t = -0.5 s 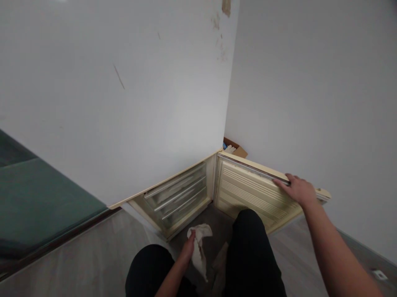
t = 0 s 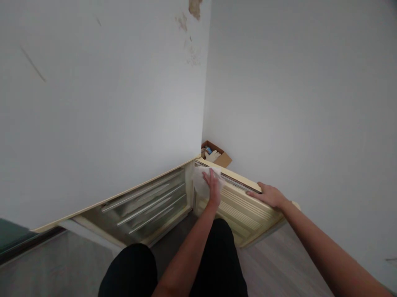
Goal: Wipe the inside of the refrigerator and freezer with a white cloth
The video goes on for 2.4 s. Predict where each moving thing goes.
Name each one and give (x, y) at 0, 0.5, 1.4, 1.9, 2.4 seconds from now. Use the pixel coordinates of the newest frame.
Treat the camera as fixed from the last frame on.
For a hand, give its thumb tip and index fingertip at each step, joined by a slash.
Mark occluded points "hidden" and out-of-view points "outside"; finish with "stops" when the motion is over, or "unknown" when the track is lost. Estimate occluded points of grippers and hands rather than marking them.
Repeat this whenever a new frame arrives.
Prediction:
white cloth: (203, 180) (217, 179) (223, 183) (224, 184) (250, 205)
left hand: (215, 177)/(210, 171) (222, 185)/(208, 177) (226, 186)/(214, 183) (228, 187)/(217, 184) (260, 210)/(245, 205)

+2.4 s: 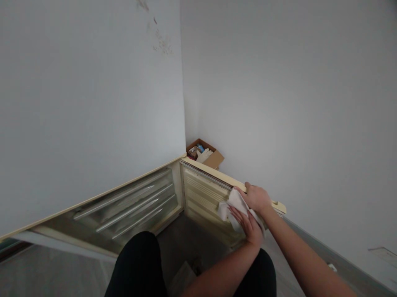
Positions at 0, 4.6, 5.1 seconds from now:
white cloth: (236, 208) (245, 230) (243, 231)
left hand: (246, 213)/(232, 207) (244, 217)/(253, 214) (241, 217)/(250, 216)

